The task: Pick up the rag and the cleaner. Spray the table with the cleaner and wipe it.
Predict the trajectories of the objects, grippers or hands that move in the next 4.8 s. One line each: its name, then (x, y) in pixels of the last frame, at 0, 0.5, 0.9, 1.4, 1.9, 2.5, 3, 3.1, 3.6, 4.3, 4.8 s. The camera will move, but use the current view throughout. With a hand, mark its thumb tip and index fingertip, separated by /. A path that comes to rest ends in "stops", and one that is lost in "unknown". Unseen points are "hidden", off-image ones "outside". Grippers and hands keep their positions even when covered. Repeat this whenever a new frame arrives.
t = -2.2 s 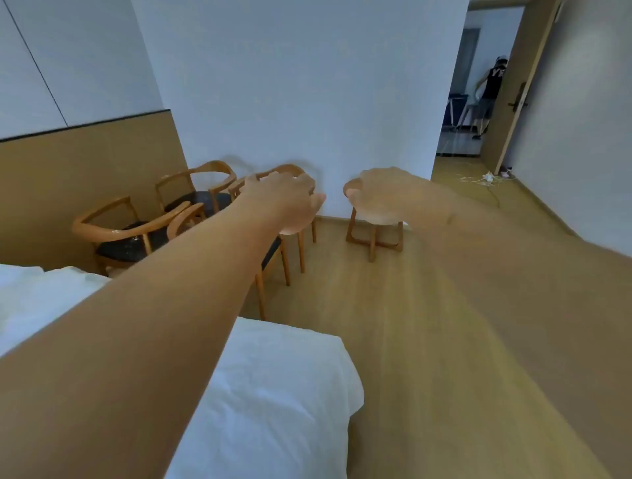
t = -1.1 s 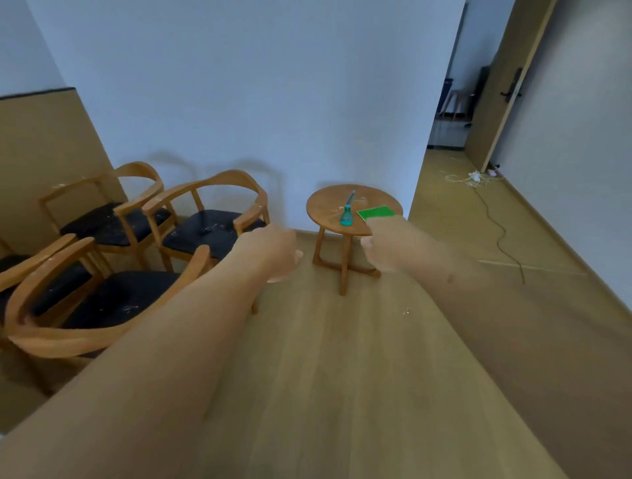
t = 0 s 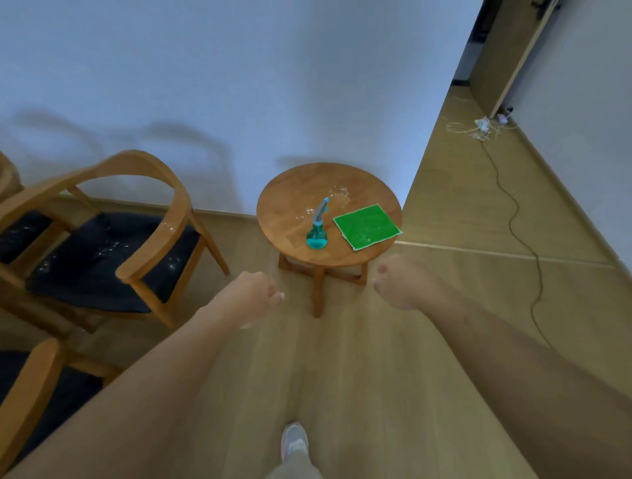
teal spray bottle: (317, 231) (317, 231) (317, 231) (321, 231) (317, 232) (302, 194) (304, 174) (306, 172) (320, 163) stops
green rag with white trim: (366, 226) (366, 226) (366, 226) (367, 229) (368, 229) (361, 234) (363, 209) (362, 209) (362, 206) (314, 208) (336, 204)
left hand: (283, 291)/(273, 302) (303, 241)/(297, 254) (314, 221)/(313, 228) (328, 213)/(328, 206) (321, 211)/(319, 211) (311, 168)/(304, 177) (309, 155)/(305, 158) (310, 152)/(306, 156) (324, 143)/(321, 145) (277, 190)/(273, 190) (267, 204)/(254, 204)
right hand: (375, 277)/(384, 281) (374, 240)/(377, 245) (379, 224)/(381, 230) (365, 224)/(375, 215) (356, 223)/(368, 218) (348, 230)/(356, 226) (351, 205)/(360, 196) (350, 204)/(359, 195) (349, 202)/(359, 195) (303, 202)/(304, 192) (327, 199)/(331, 193)

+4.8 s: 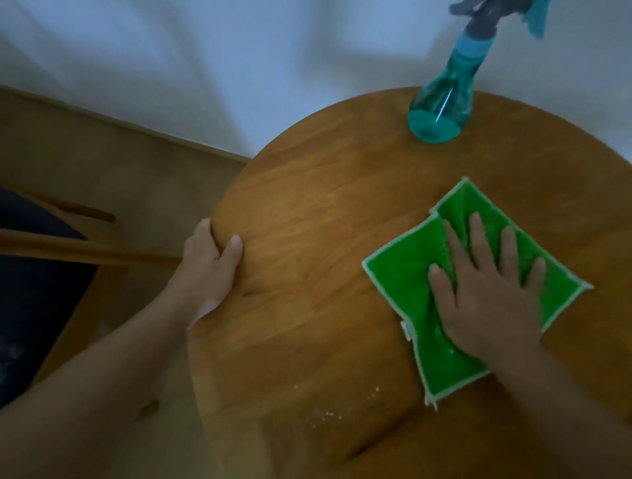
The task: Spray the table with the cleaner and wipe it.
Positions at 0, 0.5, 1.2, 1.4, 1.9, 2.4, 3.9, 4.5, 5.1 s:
green rag with white trim: (469, 288) (300, 381) (280, 396) (368, 442) (345, 426) (584, 378) outside (528, 360) (269, 341)
left hand: (238, 232)/(209, 215) (229, 224)/(207, 214) (188, 235)/(213, 252) (229, 309)/(235, 283) (370, 406)/(383, 374) (426, 394)/(426, 339) (380, 361)/(355, 294) (308, 353)/(282, 291) (241, 391)/(221, 334)
right hand: (438, 262)/(456, 220) (265, 391)/(267, 327) (232, 409)/(239, 338) (332, 438)/(335, 372) (303, 437)/(327, 350) (538, 337)/(571, 293) (433, 436)/(471, 390) (483, 315)/(529, 282) (238, 332)/(243, 276)

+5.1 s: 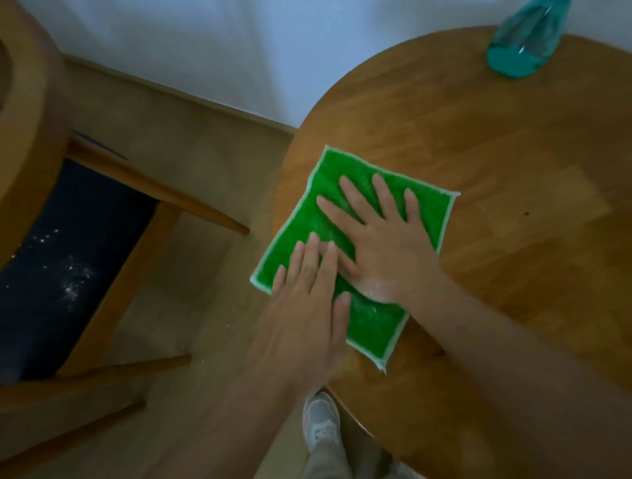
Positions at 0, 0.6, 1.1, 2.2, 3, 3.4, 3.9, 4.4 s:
green rag with white trim: (355, 252) (438, 277) (361, 254) (440, 304) outside outside outside (580, 130)
left hand: (345, 281)/(325, 230) (301, 246)/(264, 232) (290, 265)/(275, 248) (363, 281)/(322, 238) outside/(626, 235) (625, 260)/(610, 220) (623, 239)/(612, 197) (595, 236)/(569, 211)
right hand: (324, 244)/(324, 197) (398, 266)/(398, 213) (321, 282)/(307, 238) (409, 308)/(412, 261) outside outside outside (561, 118)/(558, 83)

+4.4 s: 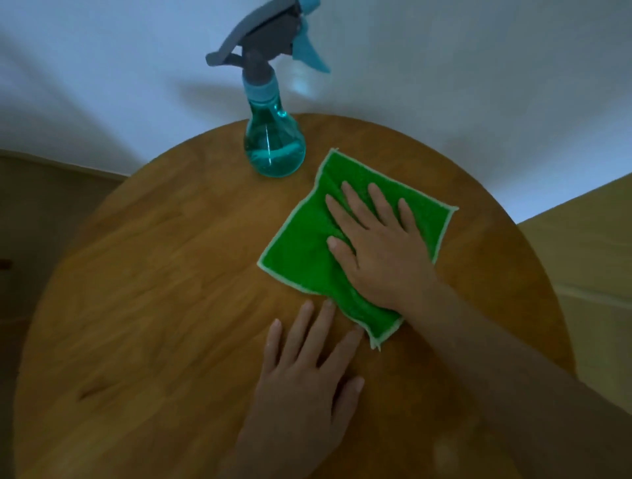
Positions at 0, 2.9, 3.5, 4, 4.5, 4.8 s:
teal spray bottle: (267, 109) hidden hidden (127, 150) (194, 157) (238, 166)
green rag with white trim: (357, 242) (85, 420) (97, 381) (402, 252) (259, 309) (394, 392)
right hand: (332, 234)/(334, 190) (29, 471)/outside (42, 396)/(20, 347) (369, 232)/(394, 192) (226, 299)/(225, 246) (348, 385)/(370, 328)

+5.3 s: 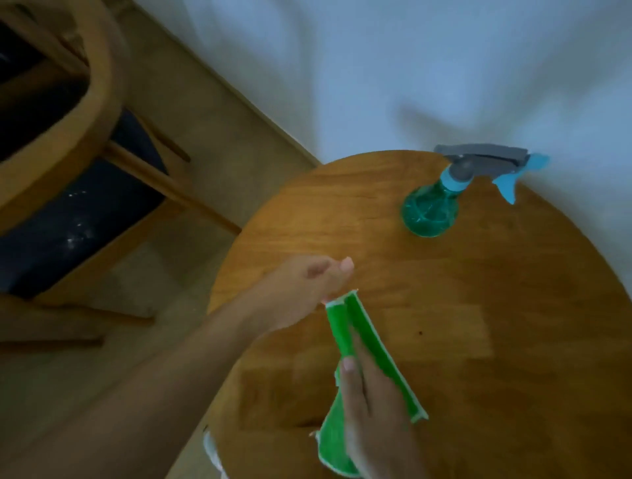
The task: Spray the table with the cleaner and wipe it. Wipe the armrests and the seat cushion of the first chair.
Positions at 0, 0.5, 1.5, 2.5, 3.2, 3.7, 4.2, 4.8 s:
green rag with white trim: (360, 380) (79, 335) outside outside outside outside (30, 156) (91, 80)
left hand: (354, 260)/(349, 287) (45, 274)/(52, 270) outside outside outside outside outside outside/(6, 193)
right hand: (339, 343)/(328, 318) (89, 366)/(67, 328) outside outside outside outside outside/(27, 153) (88, 97)/(93, 56)

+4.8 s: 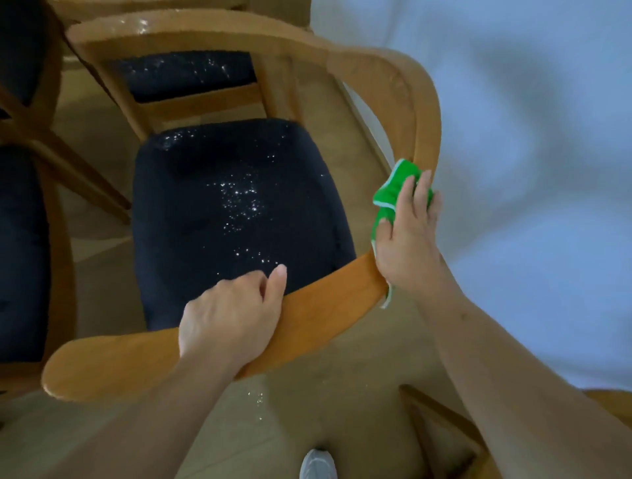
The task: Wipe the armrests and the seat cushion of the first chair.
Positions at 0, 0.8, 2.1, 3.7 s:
green rag with white trim: (397, 202) (426, 162) (391, 82) (347, 53)
left hand: (279, 265)/(270, 297) (401, 169)/(406, 179) (343, 38)/(324, 50) (325, 37)/(302, 69)
right hand: (386, 218)/(413, 181) (435, 144)/(423, 153) (379, 54)/(385, 72) (356, 60)/(348, 38)

